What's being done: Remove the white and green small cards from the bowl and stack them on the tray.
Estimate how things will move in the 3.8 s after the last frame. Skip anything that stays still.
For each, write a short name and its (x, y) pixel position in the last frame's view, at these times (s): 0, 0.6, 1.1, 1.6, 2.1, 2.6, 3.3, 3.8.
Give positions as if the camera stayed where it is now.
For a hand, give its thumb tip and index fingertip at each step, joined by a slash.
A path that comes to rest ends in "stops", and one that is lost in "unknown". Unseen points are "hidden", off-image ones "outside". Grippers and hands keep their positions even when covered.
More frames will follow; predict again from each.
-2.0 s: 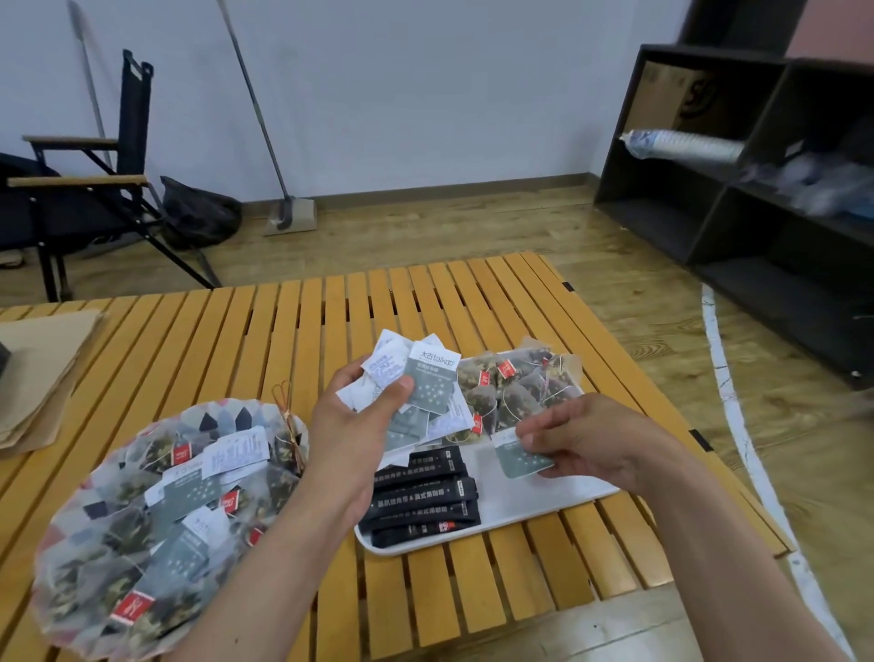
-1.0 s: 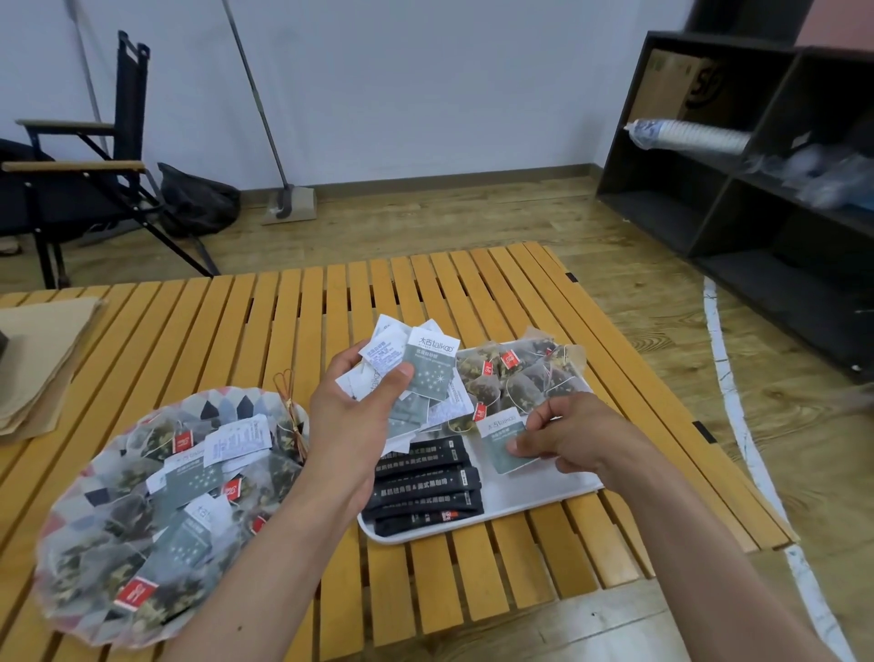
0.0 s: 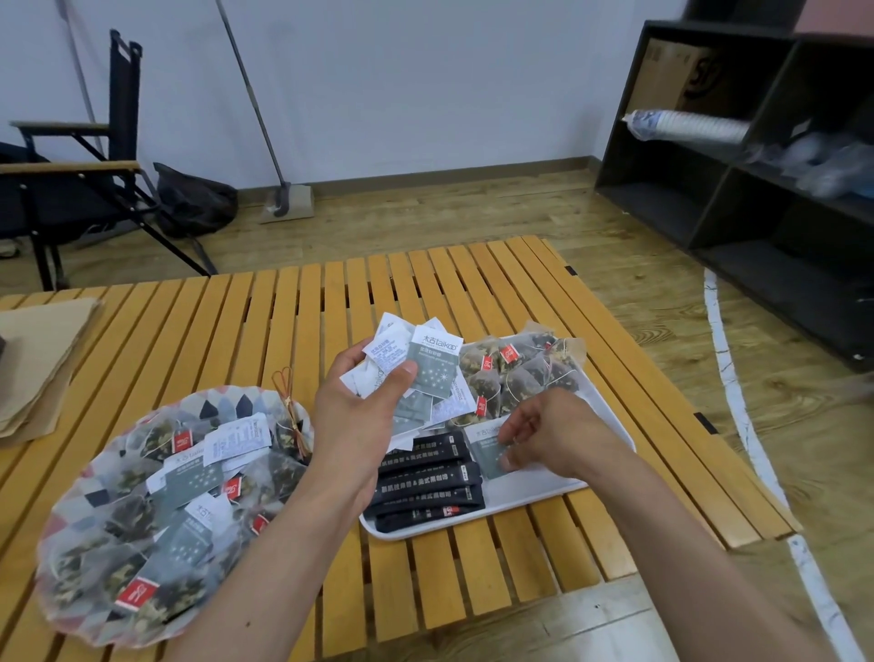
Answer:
bunch of white and green cards: (407, 382) (419, 385) (424, 398) (406, 389) (407, 389) (430, 402) (407, 401) (407, 399)
white and green card: (433, 362) (444, 367) (491, 397) (506, 467) (500, 473) (499, 482) stops
white and green card: hidden hidden hidden (442, 361) (443, 360) (469, 375) (499, 391) (496, 393)
white and green card: hidden hidden (424, 369) (403, 364) (405, 363) (435, 376) (414, 378) (414, 376)
left hand: (414, 361)/(376, 332) (425, 368)/(395, 339) (448, 386)/(411, 361) (428, 377)/(388, 356) (429, 377)/(390, 355) (455, 398)/(417, 367) (431, 394)/(390, 368) (432, 394)/(393, 366)
right hand: (502, 472)/(505, 448) (497, 391)/(500, 402) (493, 405)/(496, 408) (505, 472)/(527, 457) (494, 474)/(525, 456) (486, 370)/(491, 377) (516, 384)/(523, 380) (511, 386)/(511, 390)

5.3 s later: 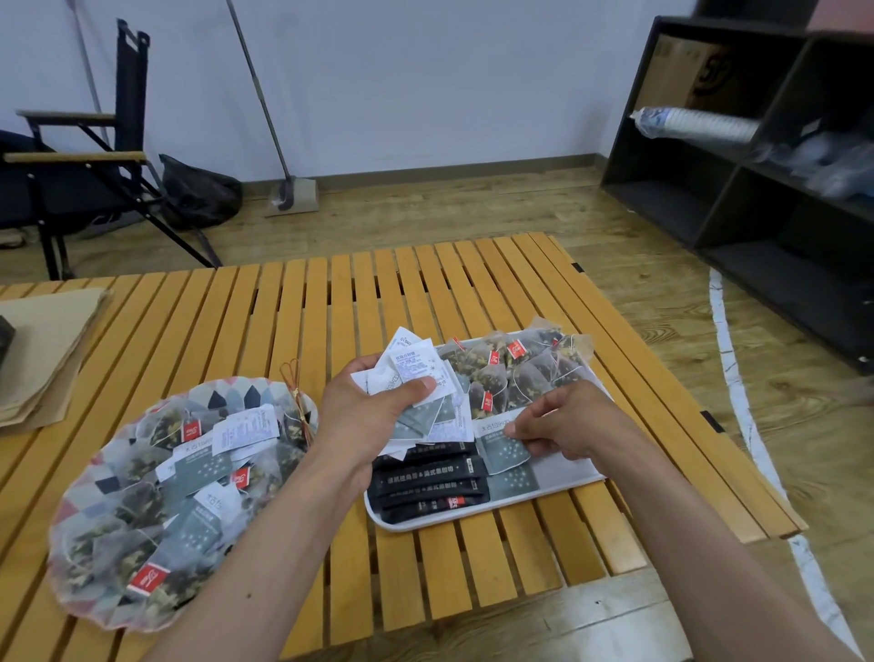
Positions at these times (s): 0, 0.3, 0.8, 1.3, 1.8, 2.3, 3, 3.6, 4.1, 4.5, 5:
bunch of white and green cards: (412, 390) (415, 391) (418, 395) (436, 410) (413, 392) (408, 387) (412, 389) (414, 393) (439, 407) (430, 404) (399, 387)
white and green card: (421, 369) (423, 369) (428, 373) (478, 389) (532, 397) (516, 446) (509, 464) (505, 466) (513, 475) stops
white and green card: hidden hidden hidden hidden (426, 387) (423, 386) (427, 388) (429, 390) (461, 403) (479, 397) (504, 431)
left hand: (437, 384)/(396, 358) (438, 385)/(398, 360) (440, 390)/(399, 363) (479, 406)/(429, 368) (437, 388)/(396, 361) (435, 384)/(392, 356) (439, 386)/(392, 357) (442, 390)/(397, 359) (470, 410)/(441, 372) (458, 405)/(437, 373) (419, 383)/(388, 362)
right hand: (503, 435)/(519, 431) (513, 448)/(524, 429) (503, 462)/(491, 431) (492, 383)/(496, 388) (530, 378)/(513, 389) (532, 453)/(538, 426) (517, 467)/(521, 438) (511, 491)/(501, 454) (472, 388)/(482, 399) (485, 394)/(486, 397) (506, 432)/(527, 424)

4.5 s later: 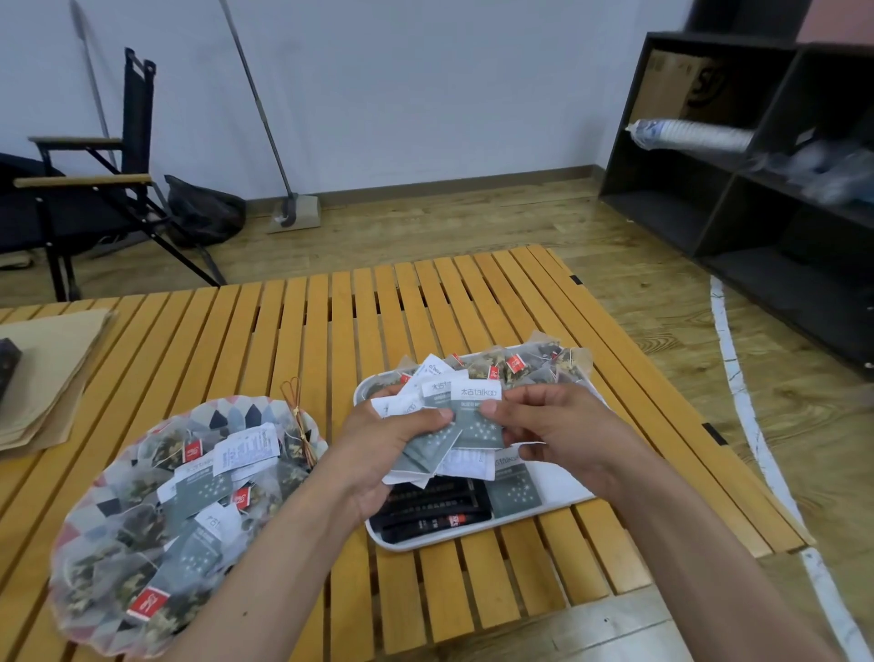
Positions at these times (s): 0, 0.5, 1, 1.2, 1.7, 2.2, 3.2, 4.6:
bunch of white and green cards: (429, 422) (398, 404) (400, 405) (405, 407) (427, 420) (425, 419) (402, 405) (412, 412)
white and green card: (477, 415) (503, 448) (496, 458) (495, 461) (504, 463) (504, 463) hidden hidden
white and green card: hidden (411, 384) (412, 385) (417, 388) (447, 402) (481, 404) (504, 481) (507, 489)
left hand: (457, 423)/(436, 389) (418, 401)/(388, 380) (422, 400)/(391, 377) (424, 404)/(395, 383) (464, 425)/(428, 386) (461, 427)/(432, 391) (428, 406)/(392, 379) (444, 418)/(404, 389)
right hand: (483, 411)/(485, 414) (506, 448)/(527, 440) (498, 457)/(521, 438) (499, 471)/(501, 452) (462, 393)/(477, 409) (490, 407)/(497, 410) (510, 477)/(523, 462) (506, 402)/(498, 395)

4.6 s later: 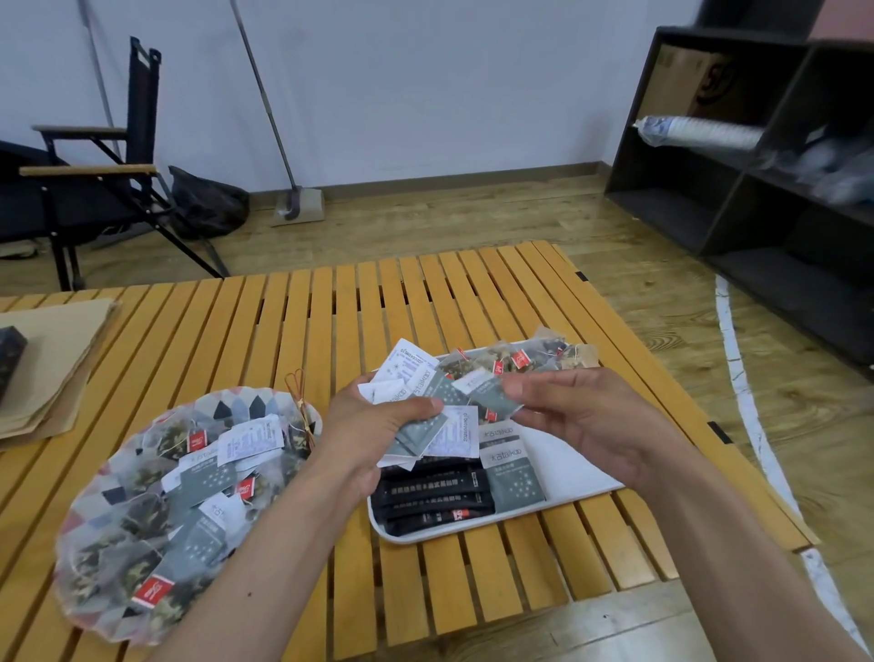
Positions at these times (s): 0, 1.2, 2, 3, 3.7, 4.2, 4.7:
bunch of white and green cards: (417, 405) (405, 394) (419, 398) (409, 409) (424, 421) stops
white and green card: (488, 393) (501, 445) (501, 459) hidden hidden hidden hidden
white and green card: (452, 431) (442, 422) (461, 422) (523, 453) (514, 472) stops
white and green card: hidden (436, 382) (456, 383) (447, 400) (465, 419) stops
left hand: (449, 412)/(409, 382) (435, 403)/(390, 370) (456, 404)/(422, 380) (447, 414)/(404, 386) (461, 434)/(424, 395) (472, 434)/(429, 396) (473, 434)/(427, 396)
right hand: (512, 397)/(504, 390) (504, 446)/(523, 434) (465, 431)/(483, 429) (536, 449)/(535, 428) (531, 476)/(540, 458) (518, 477)/(525, 469) (514, 463)/(522, 461)

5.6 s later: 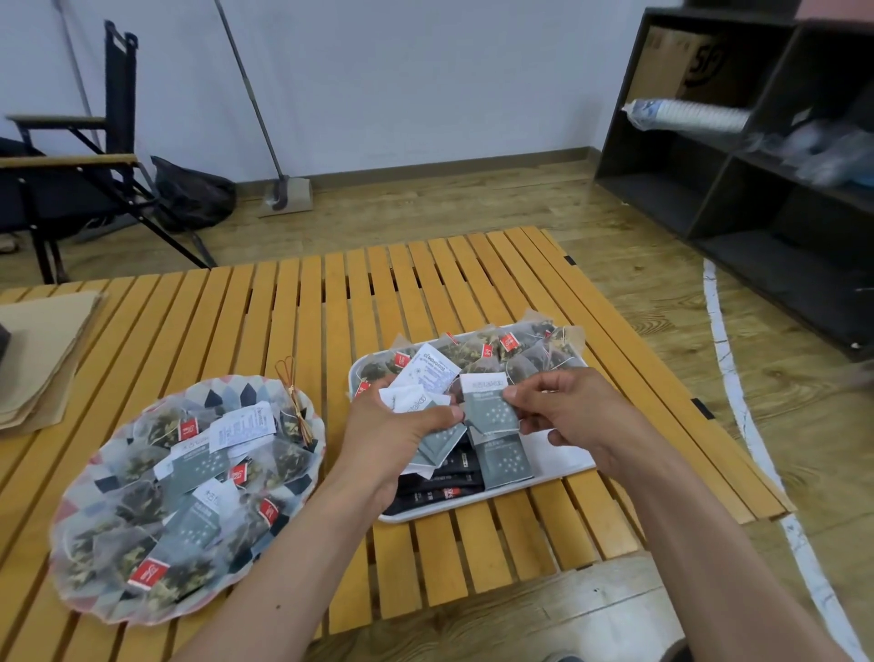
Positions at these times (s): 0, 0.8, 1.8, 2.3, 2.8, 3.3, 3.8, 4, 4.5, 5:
bunch of white and green cards: (423, 408) (414, 398) (420, 407) (435, 413) (419, 396) (407, 392) (421, 406) (426, 418) stops
white and green card: (440, 437) (431, 430) (431, 422) (469, 417) (508, 415) (505, 449) (502, 450) stops
white and green card: (427, 370) (417, 362) (425, 372) (449, 371) (425, 359) (412, 358) (432, 375) (438, 390) stops
left hand: (465, 420)/(428, 383) (454, 411)/(416, 375) (449, 383)/(440, 386) (470, 442)/(450, 397) (465, 402)/(433, 370) (441, 381)/(429, 371) (458, 406)/(440, 392) (461, 426)/(446, 408) (467, 422)/(450, 404) (469, 421)/(450, 403)
right hand: (503, 392)/(508, 402) (503, 402)/(513, 411) (491, 430)/(497, 416) (484, 392)/(493, 379) (516, 408)/(529, 404) (508, 444)/(527, 437) (504, 446)/(527, 440) (507, 446)/(528, 437) (506, 448)/(523, 431) (498, 439)/(501, 419)

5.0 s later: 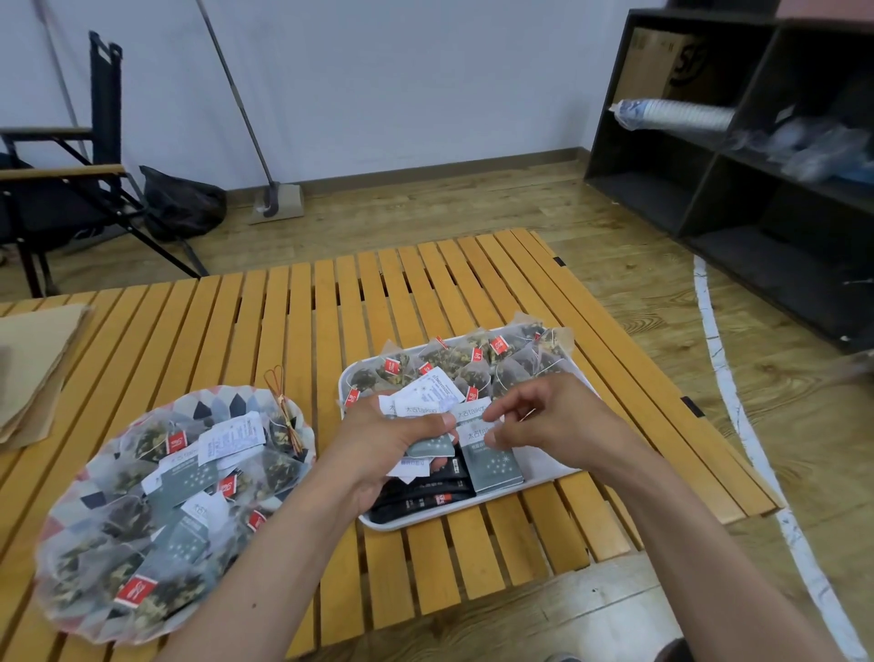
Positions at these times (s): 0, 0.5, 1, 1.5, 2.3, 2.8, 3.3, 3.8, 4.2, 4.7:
bunch of white and green cards: (422, 422) (425, 419) (427, 420) (452, 410) (456, 419) (455, 416) (456, 414) (454, 416) (452, 420) (450, 399)
white and green card: (430, 392) (435, 389) (488, 365) (516, 382) (527, 424) (533, 428) hidden hidden hidden hidden
white and green card: hidden hidden (432, 409) (458, 396) (466, 406) (492, 397) (538, 413) (524, 423) stops
white and green card: hidden hidden hidden hidden hidden hidden (456, 388) (465, 386) (480, 386) (560, 400)
left hand: (458, 426)/(439, 408) (459, 422)/(449, 404) (456, 389)/(455, 376) (501, 392)/(475, 365) (492, 396)/(481, 391) (501, 426)/(473, 384) (473, 405)/(468, 387) (481, 411)/(468, 382) (492, 413)/(462, 376) (464, 402)/(465, 361)
right hand: (487, 443)/(491, 424) (483, 441)/(485, 420) (514, 373)/(514, 364) (533, 380)/(530, 370) (520, 421)/(545, 407) (519, 370)/(524, 386) (537, 407)/(552, 409) (516, 418)/(542, 417) (518, 390)/(541, 403) (567, 395)/(578, 395)

